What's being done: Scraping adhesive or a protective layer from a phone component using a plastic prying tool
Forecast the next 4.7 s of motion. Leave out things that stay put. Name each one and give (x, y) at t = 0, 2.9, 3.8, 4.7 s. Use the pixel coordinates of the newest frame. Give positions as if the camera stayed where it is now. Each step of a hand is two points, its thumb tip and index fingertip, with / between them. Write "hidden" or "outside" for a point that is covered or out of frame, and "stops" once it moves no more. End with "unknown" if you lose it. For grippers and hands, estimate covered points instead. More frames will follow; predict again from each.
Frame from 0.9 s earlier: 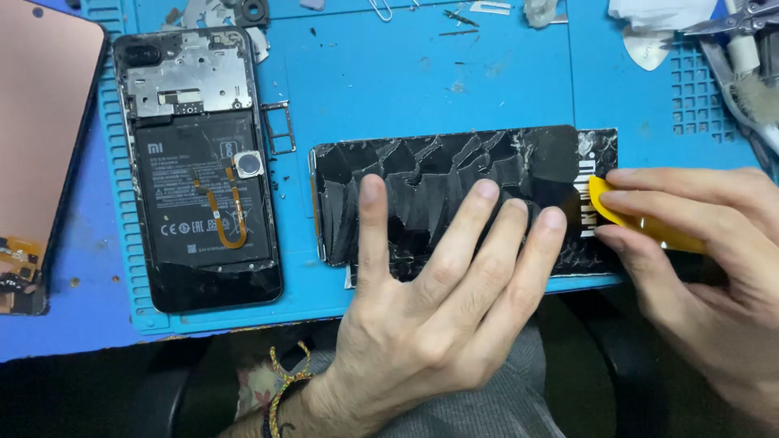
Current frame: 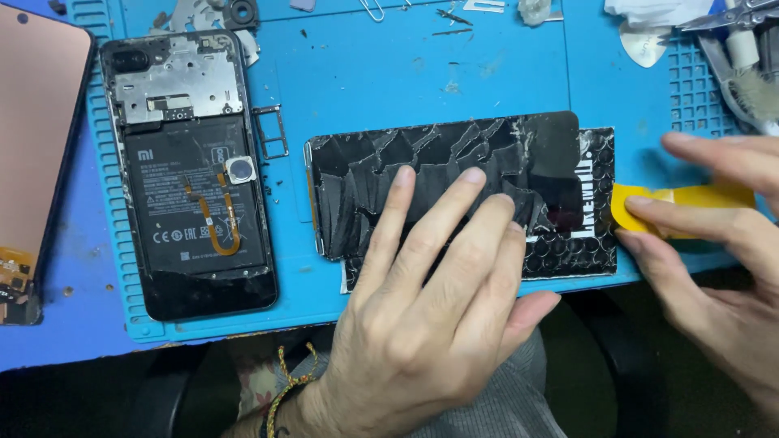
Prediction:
yellow plastic prying card: (679, 207) (571, 317) (702, 193) (602, 203)
black phone screen panel: (444, 185) (488, 296) (517, 269) (507, 238)
black bubble-lined packaging sleeve: (482, 209) (510, 253) (524, 259) (514, 245)
left hand: (561, 291)/(518, 233) (375, 245)/(454, 221) (451, 376)/(503, 407) (533, 276)/(545, 247)
right hand: (635, 237)/(643, 192) (596, 307)/(590, 298) (651, 215)/(714, 186) (607, 214)/(595, 173)

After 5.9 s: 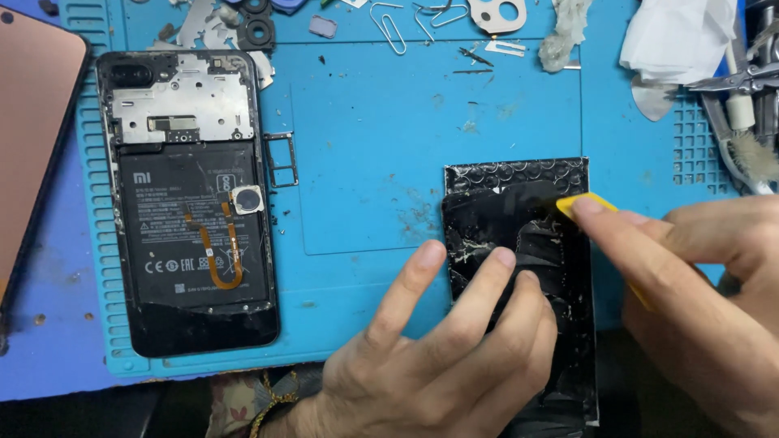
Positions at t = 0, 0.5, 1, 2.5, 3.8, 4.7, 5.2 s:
yellow plastic prying card: (609, 231) (599, 232) (590, 245) (602, 262) (618, 259) (646, 247) (613, 241)
black phone screen panel: (516, 310) (516, 318) (513, 325) (516, 333) (551, 329) (540, 324) (541, 321)
left hand: (536, 342)/(544, 307) (529, 341)/(540, 313) (530, 345)/(540, 318) (543, 339)/(549, 325) (544, 290)/(558, 235) (539, 261)/(550, 211) (544, 258)/(554, 207)
right hand: (614, 254)/(560, 205) (607, 254)/(561, 208) (607, 263)/(569, 218) (617, 278)/(573, 228) (605, 273)/(585, 235) (652, 264)/(596, 210) (612, 262)/(590, 212)

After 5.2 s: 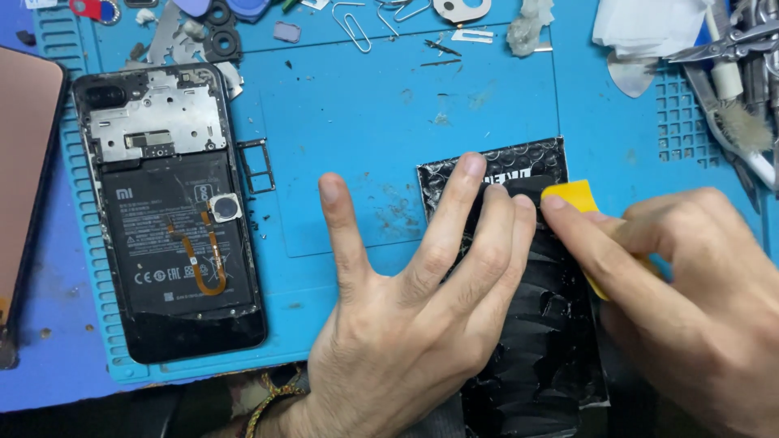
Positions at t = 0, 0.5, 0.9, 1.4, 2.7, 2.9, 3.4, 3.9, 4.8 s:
yellow plastic prying card: (592, 225) (602, 245) (604, 240) (610, 223) (603, 242) (601, 246) (610, 240) (605, 240) (655, 258)
right hand: (594, 247)/(565, 197) (612, 250)/(567, 214) (606, 256)/(570, 214) (605, 240)/(563, 199) (614, 257)/(568, 211) (602, 268)/(565, 214) (624, 258)/(570, 216) (615, 267)/(567, 215) (627, 238)/(617, 204)

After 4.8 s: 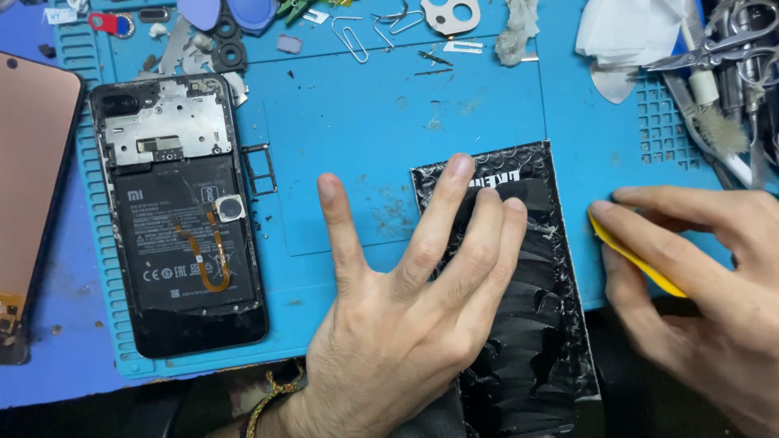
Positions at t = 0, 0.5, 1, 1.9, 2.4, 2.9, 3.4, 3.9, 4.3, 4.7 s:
yellow plastic prying card: (635, 257) (640, 225) (667, 238) (679, 236) (685, 234) (685, 244) (638, 235) (609, 205) (643, 250) (664, 248)
black phone screen panel: (508, 307) (506, 300) (510, 303) (534, 284) (529, 295) (529, 297) (538, 314) (501, 316) (504, 306) (513, 306)
left hand: (504, 245)/(518, 203) (508, 243)/(515, 197) (508, 243)/(520, 200) (541, 258)/(548, 229) (536, 265)/(538, 227) (535, 264)/(540, 228) (527, 283)/(544, 229) (490, 251)/(501, 204) (509, 250)/(516, 202) (512, 249)/(523, 202)
right hand: (610, 239)/(599, 206) (602, 260)/(617, 222) (625, 241)/(655, 238) (599, 242)/(615, 215) (621, 254)/(619, 196) (604, 256)/(658, 183) (612, 263)/(634, 224) (622, 227)/(611, 208) (603, 257)/(610, 223) (614, 232)/(610, 214)

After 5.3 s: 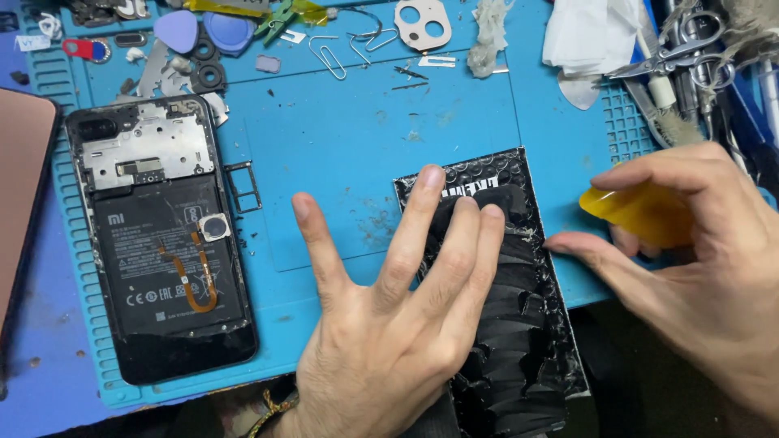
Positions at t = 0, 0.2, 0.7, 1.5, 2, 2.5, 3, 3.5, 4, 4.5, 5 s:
yellow plastic prying card: (640, 213) (646, 219) (635, 227) (595, 223) (546, 211) (556, 219) (530, 219) (579, 239) (583, 242) (572, 237) (568, 237)
black phone screen panel: (492, 311) (492, 312) (493, 311) (483, 301) (477, 287) (475, 290) (479, 291) (477, 294) (462, 301) (458, 296) (458, 293)
left hand: (480, 254)/(496, 208) (479, 255)/(495, 208) (482, 257)/(496, 207) (481, 252)/(489, 205) (467, 258)/(481, 199) (464, 259)/(480, 200) (471, 254)/(483, 200) (472, 251)/(483, 199) (464, 255)/(474, 206) (460, 243)/(469, 202) (457, 243)/(469, 202)
right hand: (559, 232)/(612, 174) (586, 207)/(603, 165) (570, 231)/(608, 196) (548, 227)/(562, 213) (546, 231)/(553, 223) (540, 244)/(548, 231) (531, 241)/(542, 230) (538, 245)/(542, 223) (529, 232)/(545, 228) (518, 227)/(534, 229) (515, 235)/(529, 233)

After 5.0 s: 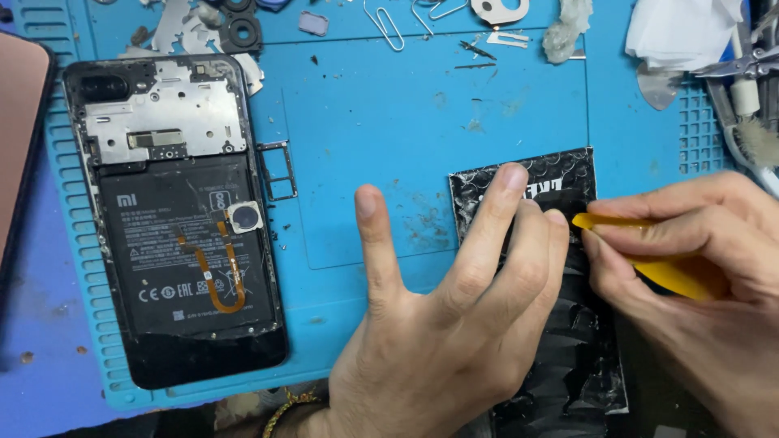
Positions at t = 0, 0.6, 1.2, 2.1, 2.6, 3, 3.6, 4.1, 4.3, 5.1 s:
yellow plastic prying card: (657, 258) (667, 263) (674, 262) (679, 266) (683, 270) (676, 263) (687, 270) (681, 266) (682, 271) (677, 258)
black phone screen panel: (544, 319) (548, 322) (549, 322) (559, 326) (560, 325) (558, 326) (563, 330) stops
left hand: (552, 263)/(556, 213) (557, 268)/(561, 212) (554, 276)/(562, 214) (564, 270)/(570, 217) (565, 272)/(569, 217) (565, 270)/(570, 216) (568, 268)/(571, 220) (566, 271)/(572, 220) (570, 268)/(573, 219) (572, 268)/(574, 218)

